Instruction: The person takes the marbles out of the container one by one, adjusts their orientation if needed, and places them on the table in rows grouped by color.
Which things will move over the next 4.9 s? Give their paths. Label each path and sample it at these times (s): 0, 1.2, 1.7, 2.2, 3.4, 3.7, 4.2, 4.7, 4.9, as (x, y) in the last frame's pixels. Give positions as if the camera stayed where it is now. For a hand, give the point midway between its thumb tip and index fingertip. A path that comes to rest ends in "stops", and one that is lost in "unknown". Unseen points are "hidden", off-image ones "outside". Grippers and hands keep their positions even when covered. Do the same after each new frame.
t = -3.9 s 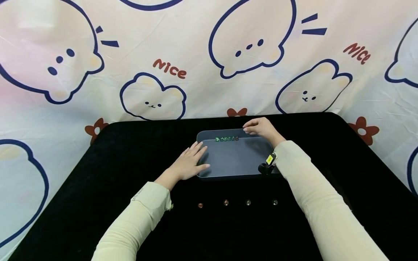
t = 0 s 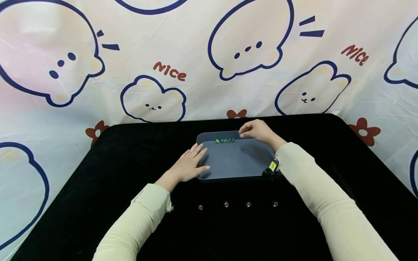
red glass marble: (240, 134) (253, 152) (264, 160) (275, 170) (291, 191) (295, 193) (298, 195) stops
right hand: (235, 135) (248, 152) (258, 160) (270, 170) (287, 191) (290, 193) (292, 195) stops

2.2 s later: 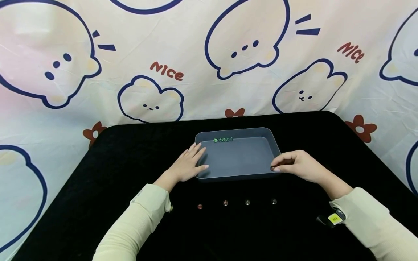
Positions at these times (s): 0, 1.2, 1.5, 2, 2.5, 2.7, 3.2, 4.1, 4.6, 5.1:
red glass marble: (273, 168) (290, 189) (293, 190) (296, 193) stops
right hand: (268, 168) (285, 189) (288, 191) (291, 192) (292, 194) (291, 194) (291, 194) (283, 177) (271, 167) (261, 149)

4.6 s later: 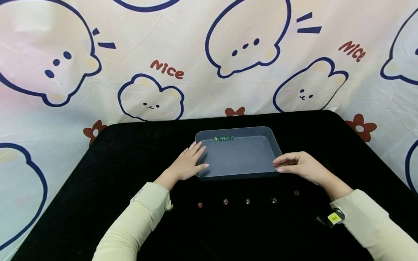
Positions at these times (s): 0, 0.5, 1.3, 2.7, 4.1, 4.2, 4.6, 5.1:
right hand: (271, 166) (261, 148) (244, 134) (229, 129) (227, 138) (227, 138) (228, 139) (230, 135)

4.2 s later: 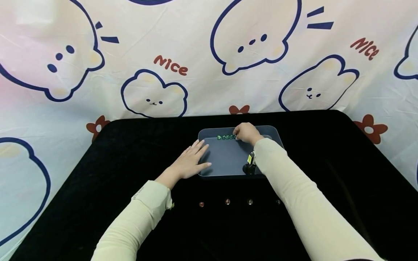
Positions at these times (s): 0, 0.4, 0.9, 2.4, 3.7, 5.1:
green glass marble: (234, 136) (236, 136) (238, 134) (237, 150) (215, 197) (203, 234)
right hand: (231, 137) (231, 138) (233, 134) (232, 150) (211, 198) (197, 234)

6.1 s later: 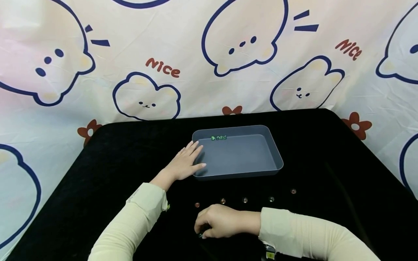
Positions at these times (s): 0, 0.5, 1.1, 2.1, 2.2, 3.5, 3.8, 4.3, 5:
right hand: (195, 237) (195, 227) (202, 201) (218, 162) (218, 159) (221, 135) (221, 131) (220, 128) (222, 131)

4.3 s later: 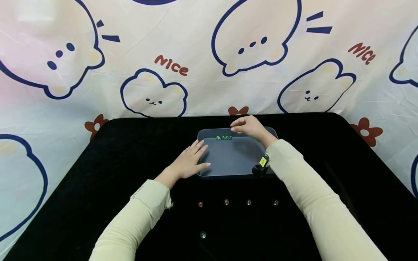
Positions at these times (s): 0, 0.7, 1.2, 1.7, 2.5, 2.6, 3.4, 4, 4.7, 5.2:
green glass marble: (230, 137) (230, 137) (230, 137) (230, 137) (231, 137) (231, 137) (234, 133) (235, 132) (232, 141) (231, 153)
right hand: (227, 128) (228, 131) (227, 135) (226, 137) (227, 140) (227, 140) (228, 133) (230, 132) (227, 141) (227, 154)

